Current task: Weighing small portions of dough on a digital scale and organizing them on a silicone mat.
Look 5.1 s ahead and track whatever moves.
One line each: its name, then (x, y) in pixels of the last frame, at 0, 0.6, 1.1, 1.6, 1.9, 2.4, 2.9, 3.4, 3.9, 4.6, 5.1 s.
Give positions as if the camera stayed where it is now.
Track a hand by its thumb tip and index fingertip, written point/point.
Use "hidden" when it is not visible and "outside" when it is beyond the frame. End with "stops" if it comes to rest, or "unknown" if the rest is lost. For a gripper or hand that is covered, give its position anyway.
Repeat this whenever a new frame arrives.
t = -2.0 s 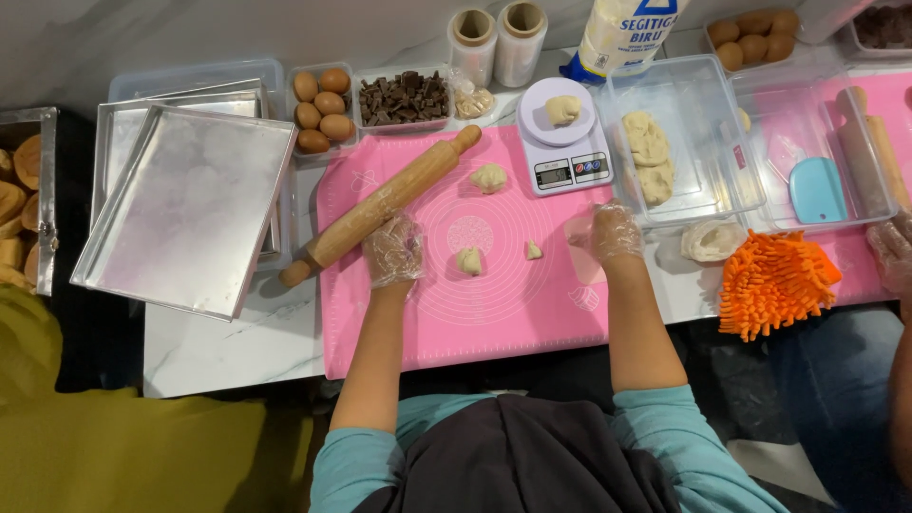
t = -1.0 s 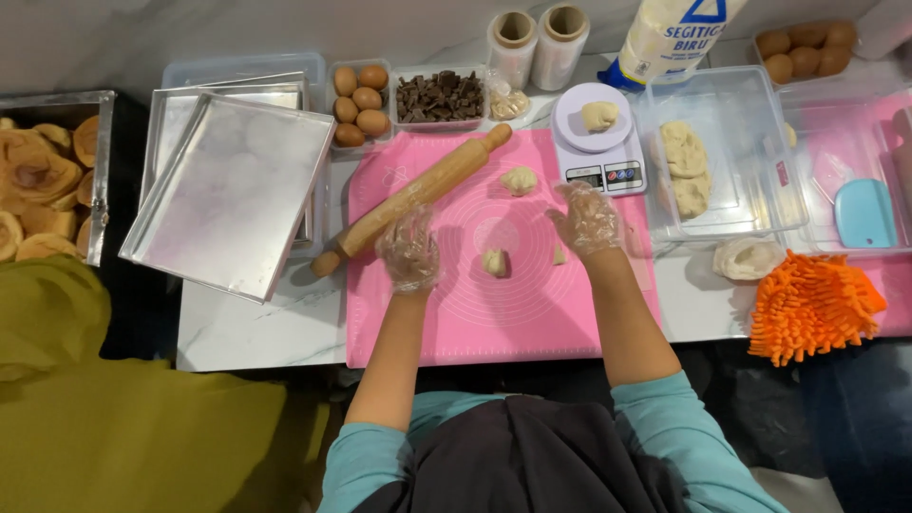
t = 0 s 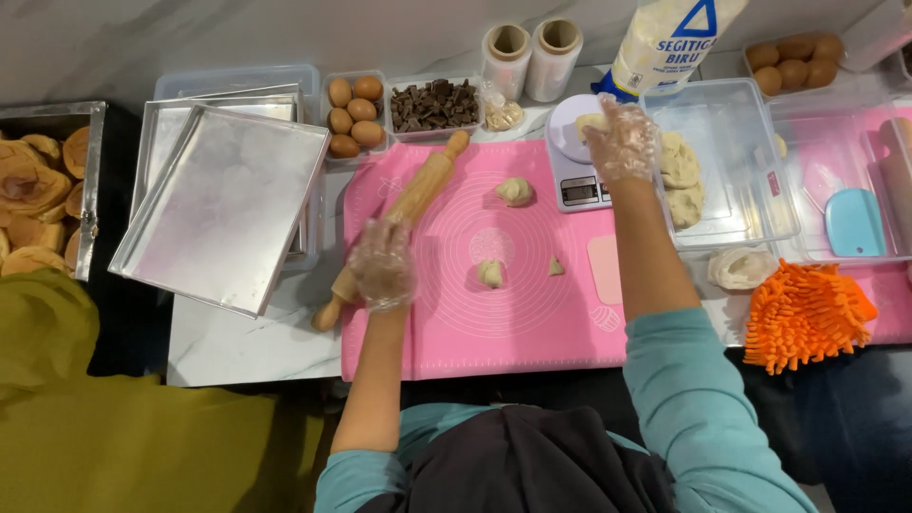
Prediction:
small dough ball: (589, 125) (510, 151) stops
small dough ball: (490, 274) (490, 274) (490, 274) (555, 256) (556, 264) (606, 254) (567, 265) stops
large dough piece: (678, 160) (678, 160) (678, 160) (678, 160) (678, 160) (678, 160) (678, 160) (671, 155) (670, 154) (681, 145) (749, 136)
left hand: (408, 247)/(405, 224) (444, 257)/(443, 228) stops
right hand: (585, 132)/(603, 107) (508, 159)/(507, 141) (501, 205)/(493, 188) (561, 257)/(554, 235) (558, 264)/(552, 245) (587, 240)/(588, 233) (661, 225)/(652, 189) (650, 177)/(668, 150) (691, 165)/(679, 152) (671, 161)/(689, 160) (744, 130)/(743, 119)

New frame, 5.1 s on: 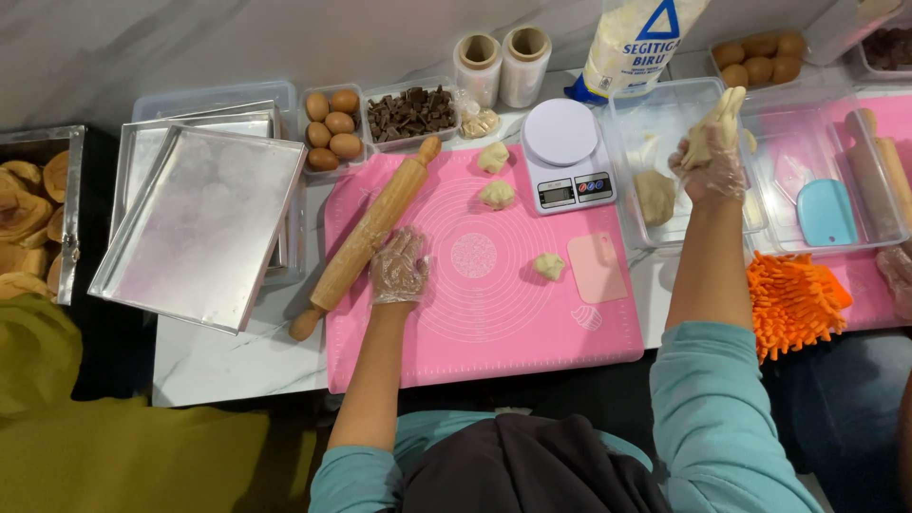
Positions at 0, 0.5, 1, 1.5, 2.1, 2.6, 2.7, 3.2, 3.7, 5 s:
large dough piece: (717, 131) (593, 202) (468, 293) (458, 285) (478, 285) (477, 288) (480, 287) (477, 284) (481, 286) (448, 261)
pink dough scraper: (597, 268) (597, 268) (597, 268) (597, 268) (590, 257) (509, 278) (504, 281) (490, 264) (606, 255) (597, 261)
left hand: (423, 258)/(422, 233) (432, 261)/(424, 235) (482, 297)/(475, 277) (508, 302)/(493, 266) (514, 300)/(504, 277) (485, 300)/(479, 268) (485, 301)/(482, 266) (482, 299)/(475, 280) (487, 303)/(481, 276) (454, 268)/(445, 251)
right hand: (711, 126)/(711, 115) (593, 208)/(602, 199) (479, 303)/(481, 303) (573, 292)/(628, 256) (579, 286)/(615, 263) (521, 296)/(530, 270) (521, 296)/(524, 272) (497, 287)/(506, 258) (608, 253)/(628, 233) (485, 292)/(480, 256)

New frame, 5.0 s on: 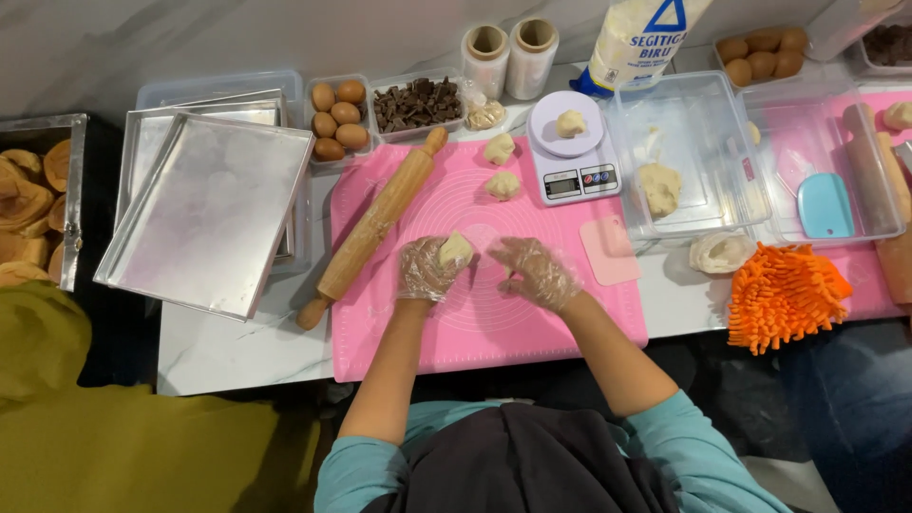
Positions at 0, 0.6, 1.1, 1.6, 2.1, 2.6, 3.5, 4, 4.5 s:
small dough ball: (570, 124) (570, 124) (570, 124) (570, 124) (570, 124) (570, 124) (571, 124) (600, 154) (587, 236)
small dough wedge: hidden (542, 249) (607, 113) (588, 119) (588, 120) (588, 120) hidden hidden hidden
right hand: (490, 283)/(485, 248) (539, 245)/(537, 230) (610, 116)/(611, 101) (605, 103)/(601, 94) (646, 119)/(645, 113) (624, 222)/(622, 217) (558, 126)/(580, 106) (632, 138)/(605, 135) (603, 191)/(594, 213)

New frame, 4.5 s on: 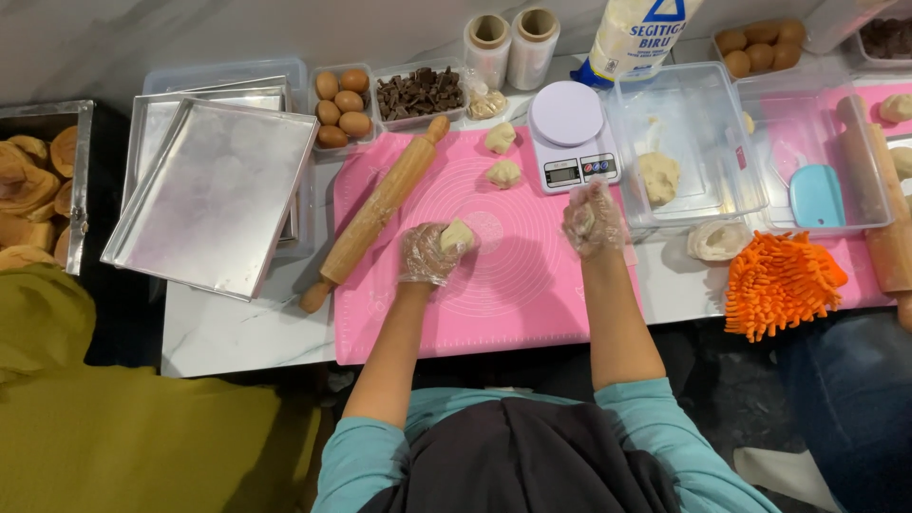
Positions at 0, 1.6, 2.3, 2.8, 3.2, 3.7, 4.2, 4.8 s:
small dough ball: (584, 218) (538, 268) (543, 242) (571, 271) (559, 271) (502, 165) (450, 144) (449, 146)
right hand: (601, 173)/(591, 195) (492, 290)/(512, 238) (562, 204)/(593, 191) (520, 265)/(548, 222) (526, 282)/(526, 245) (482, 177)/(502, 148) (452, 121)/(451, 141) (580, 258)/(609, 231)

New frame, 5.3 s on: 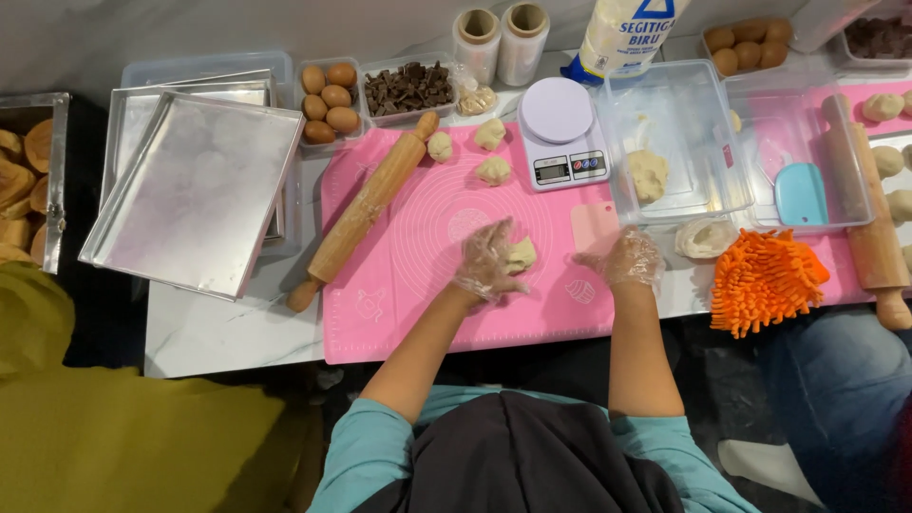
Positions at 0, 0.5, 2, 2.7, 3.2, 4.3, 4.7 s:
large dough piece: (517, 255) (503, 260) (490, 256) (465, 239) (468, 243) (473, 249) (473, 249)
pink dough scraper: (596, 232) (530, 241) (596, 237) (605, 251) stops
medium dough portion: hidden hidden (517, 249) (539, 252) (577, 245) (563, 256) (562, 260)
left hand: (532, 299)/(513, 221) (504, 285)/(499, 238) (503, 282)/(497, 246) (484, 251)/(461, 224) (484, 254)/(467, 229) (445, 231)/(442, 210) (435, 222)/(437, 209)
right hand: (573, 263)/(624, 239) (537, 255)/(548, 227) (588, 248)/(620, 228) (522, 252)/(526, 233) (566, 229)/(571, 221) (533, 238)/(533, 218) (539, 240)/(544, 218)

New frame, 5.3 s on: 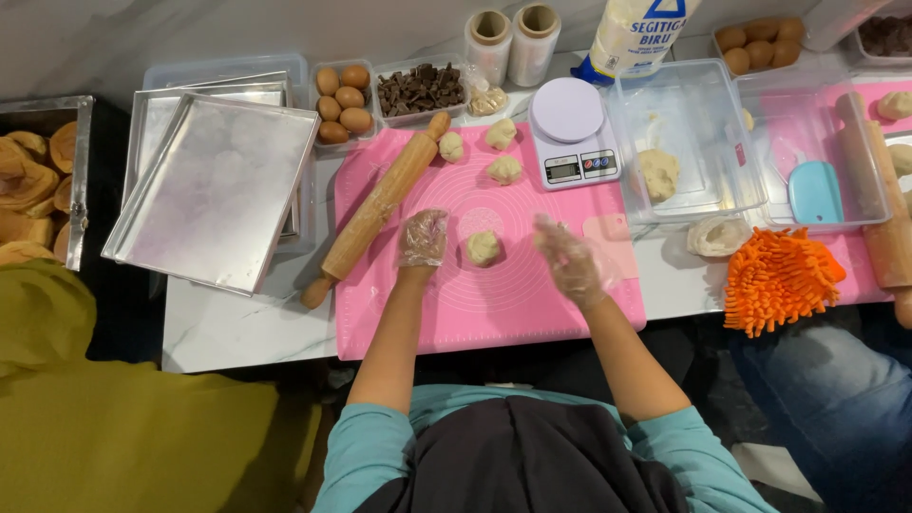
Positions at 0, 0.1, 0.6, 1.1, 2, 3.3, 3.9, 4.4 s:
medium dough portion: (556, 248) (545, 241) (563, 277) (560, 251) (556, 228) (552, 255) (543, 293) (547, 263)
right hand: (546, 243)/(538, 214) (607, 232)/(576, 200) (533, 267)/(548, 232) (531, 266)/(563, 224) (588, 189)/(591, 163) (506, 252)/(528, 210) (500, 306)/(509, 257) (500, 262)/(515, 222)

